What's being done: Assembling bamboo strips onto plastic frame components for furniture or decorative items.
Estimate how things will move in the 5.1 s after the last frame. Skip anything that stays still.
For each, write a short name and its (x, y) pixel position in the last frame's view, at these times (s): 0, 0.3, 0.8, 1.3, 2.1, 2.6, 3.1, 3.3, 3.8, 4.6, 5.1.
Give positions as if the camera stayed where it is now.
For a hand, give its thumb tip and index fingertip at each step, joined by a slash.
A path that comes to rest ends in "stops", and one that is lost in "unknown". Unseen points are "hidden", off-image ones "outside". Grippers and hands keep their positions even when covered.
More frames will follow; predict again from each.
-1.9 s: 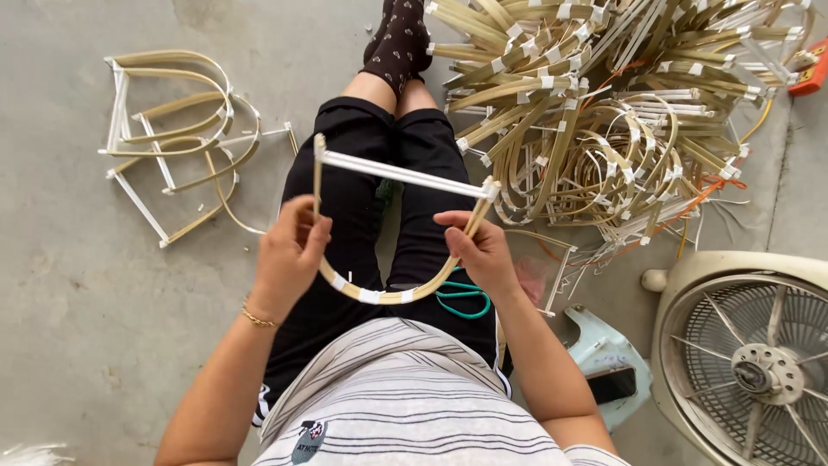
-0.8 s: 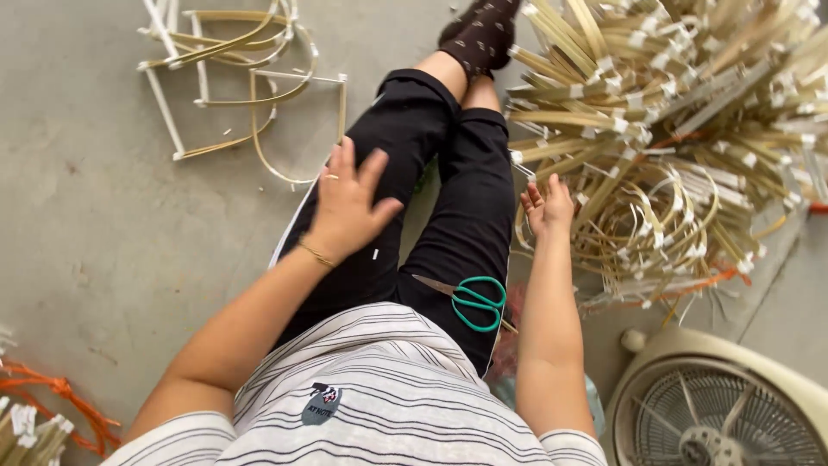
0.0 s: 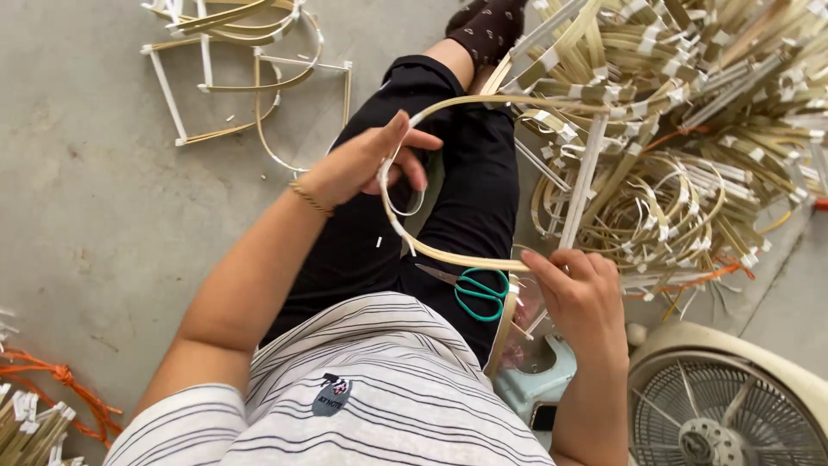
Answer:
U-shaped bamboo frame with white crossbar: (498, 181) (502, 137) (451, 190) (471, 202) (537, 230) (492, 152) (466, 131) (463, 130) (489, 176) (506, 324) (499, 332)
green-handled scissors: (471, 290) (471, 290) (471, 290) (471, 290) (471, 290) (491, 300) (497, 272) (493, 263) (480, 269) (497, 269) (497, 269)
left hand: (401, 119)/(436, 147) (387, 161)/(400, 149) (398, 205)/(410, 196) (398, 194)/(411, 174) (425, 217)/(440, 190) (387, 146)/(390, 141) (424, 215)/(404, 216) (422, 217)/(404, 217) (380, 129)/(384, 116) (460, 194)/(450, 203) (467, 212)/(467, 207)
right hand: (538, 271)/(528, 254) (585, 274)/(661, 264) (468, 285)/(456, 262) (493, 279)/(492, 250) (527, 253)/(527, 221) (487, 314)/(496, 274) (467, 278)/(499, 241) (473, 269)/(500, 236) (470, 292)/(475, 260) (406, 259)/(416, 240) (431, 260)/(434, 255)

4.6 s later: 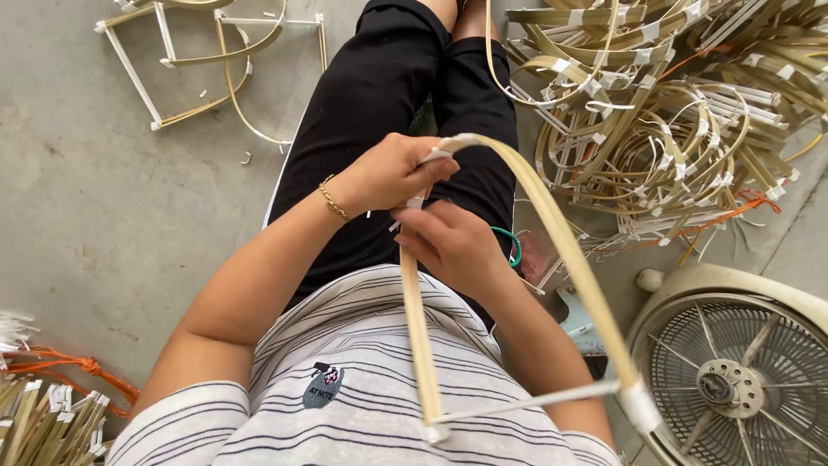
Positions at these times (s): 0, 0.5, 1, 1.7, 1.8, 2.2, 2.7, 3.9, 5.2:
U-shaped bamboo frame with white crossbar: (511, 298) (503, 308) (516, 300) (366, 272) (324, 237) (501, 246) (510, 252) (290, 142) (400, 203)
left hand: (452, 161)/(443, 172) (461, 180)/(461, 175) (462, 175)/(447, 177) (375, 137)/(382, 148) (380, 107)/(388, 129) (402, 163)/(410, 123) (415, 175)/(431, 164) (427, 181)/(437, 191) (404, 176)/(422, 190)
right hand: (399, 239)/(408, 217) (424, 238)/(428, 231) (381, 233)/(414, 228) (471, 203)/(472, 226) (462, 195)/(453, 216) (388, 215)/(381, 224) (426, 179)/(424, 157) (429, 213)/(426, 207) (492, 186)/(484, 184)

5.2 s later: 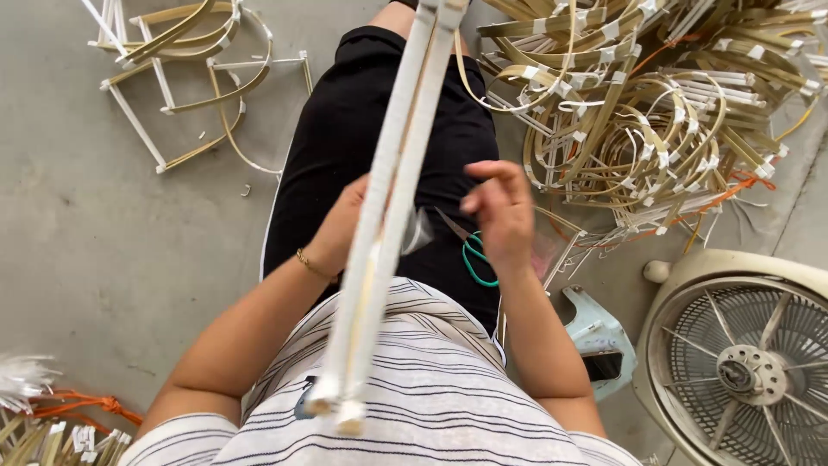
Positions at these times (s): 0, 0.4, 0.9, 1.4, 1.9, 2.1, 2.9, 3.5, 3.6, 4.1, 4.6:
U-shaped bamboo frame with white crossbar: (388, 214) (468, 222) (520, 251) (488, 249) (385, 231) (423, 218) (541, 241) (544, 235) (543, 235) (535, 245) (535, 266)
left hand: (391, 188)/(410, 200) (391, 170)/(407, 173) (404, 183)/(418, 178) (403, 182)/(418, 188) (399, 181)/(417, 177) (409, 188)/(422, 180) (410, 188)/(427, 177) (406, 184)/(426, 173) (406, 183)/(426, 172) (407, 185)/(427, 176) (412, 188)/(432, 180)
right hand: (477, 191)/(469, 190) (408, 236)/(411, 221) (404, 229)/(405, 213) (411, 216)/(418, 193) (422, 211)/(426, 190) (414, 232)/(415, 216) (418, 212)/(415, 200) (419, 213)/(422, 195) (416, 216)/(417, 194) (417, 218)/(412, 200) (418, 214)/(416, 206)

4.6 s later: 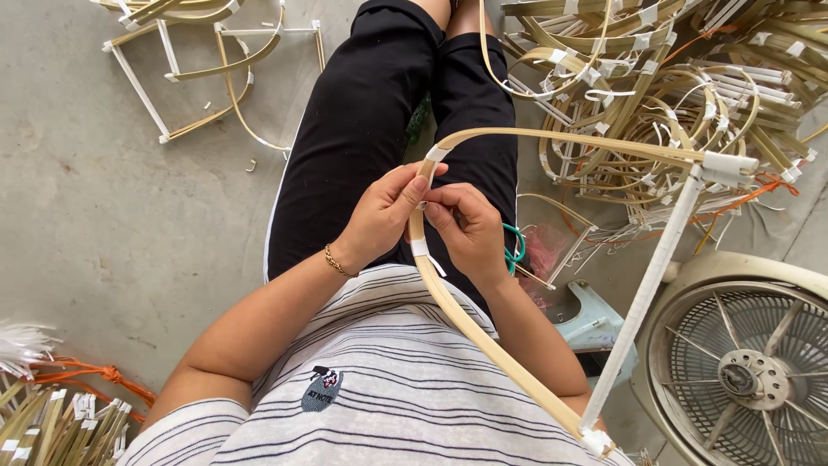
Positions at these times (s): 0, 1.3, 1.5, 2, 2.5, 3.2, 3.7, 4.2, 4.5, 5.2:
U-shaped bamboo frame with white crossbar: (550, 265) (540, 261) (543, 261) (529, 254) (494, 237) (349, 214) (517, 243) (515, 251) (526, 157) (480, 209)
left hand: (425, 179)/(445, 171) (424, 180)/(446, 174) (426, 181)/(448, 173) (426, 179)/(451, 176) (421, 176)/(447, 175) (420, 173)/(438, 184) (420, 176)/(435, 173) (424, 177)/(438, 176) (405, 161)/(413, 160) (386, 163)/(403, 146)
right hand: (429, 207)/(427, 198) (428, 219)/(426, 202) (427, 215)/(432, 201) (441, 205)/(442, 195) (425, 209)/(427, 198) (434, 209)/(429, 202) (424, 205)/(426, 196) (424, 216)/(422, 199) (476, 187)/(480, 170) (403, 165)/(393, 153)

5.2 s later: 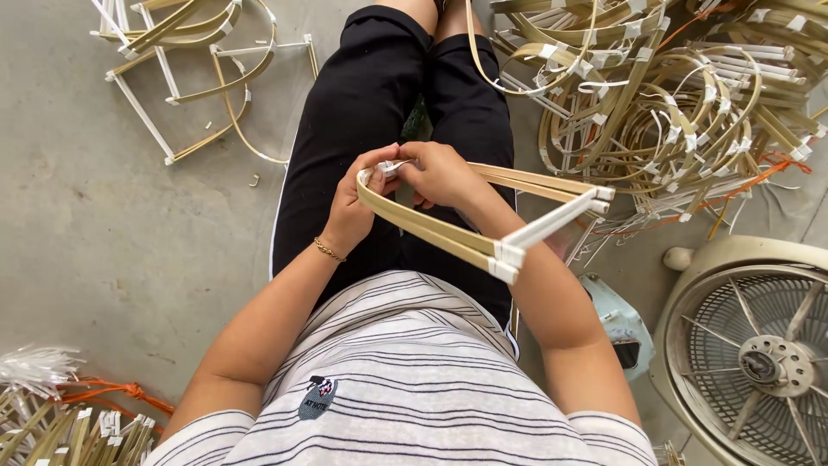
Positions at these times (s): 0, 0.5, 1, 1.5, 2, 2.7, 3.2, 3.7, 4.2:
U-shaped bamboo frame with white crossbar: (479, 207) (475, 205) (456, 116) (434, 122) (355, 158) (369, 222) (360, 208) (355, 229) (365, 229)
green-handled scissors: (517, 238) (517, 238) (517, 238) (517, 238) (500, 241) (476, 238) (461, 243) (463, 281) (458, 281)
left hand: (380, 168)/(396, 149) (381, 163)/(397, 146) (365, 139)/(380, 129) (368, 151)/(377, 145) (362, 123)/(376, 121) (404, 163)/(421, 164) (400, 154)/(417, 156) (380, 110)/(397, 107) (383, 116)/(401, 113)
right hand: (398, 169)/(388, 157) (398, 170)/(390, 159) (422, 207)/(417, 178) (467, 190)/(481, 147) (507, 259)/(512, 214) (466, 251)/(455, 217) (457, 250)/(452, 217) (460, 306)/(440, 253) (451, 297)/(438, 253)

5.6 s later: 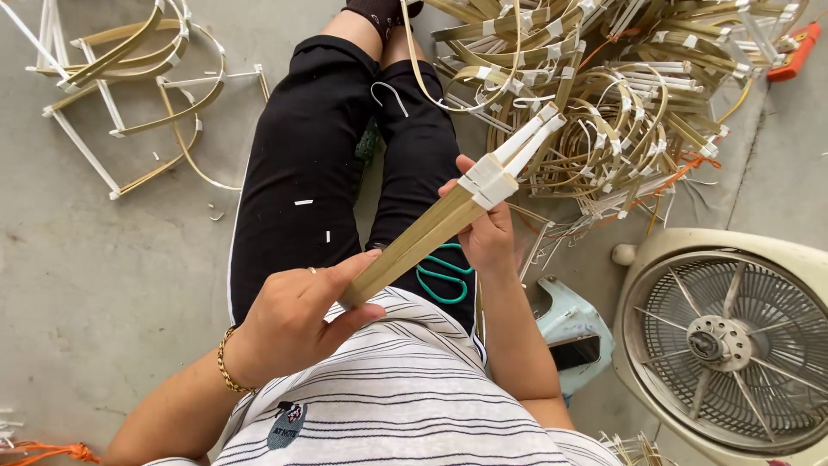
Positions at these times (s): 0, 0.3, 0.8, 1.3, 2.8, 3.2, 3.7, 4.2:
U-shaped bamboo frame with white crossbar: (446, 214) (440, 212) (121, 70) (121, 70) (121, 70) (121, 70) (121, 70) hidden
thin U-shaped bamboo frame with white crossbar: (462, 47) (462, 47) (462, 47) (438, 39) (164, 78) stops
U-shaped bamboo frame with white crossbar: hidden hidden hidden hidden (417, 219) (453, 192) (332, 258) (388, 361)
left hand: (383, 316)/(372, 252) (377, 311)/(371, 257) (201, 187)/(198, 171) (353, 211)/(354, 190) (352, 261)/(339, 181) (332, 204)/(327, 183) (312, 170)/(321, 166) (374, 220)/(387, 210)
right hand: (471, 195)/(463, 164) (462, 202)/(460, 168) (527, 141)/(525, 134) (479, 128)/(478, 130) (470, 226)/(469, 196) (495, 244)/(511, 208) (441, 292)/(440, 261) (370, 258)/(360, 232)

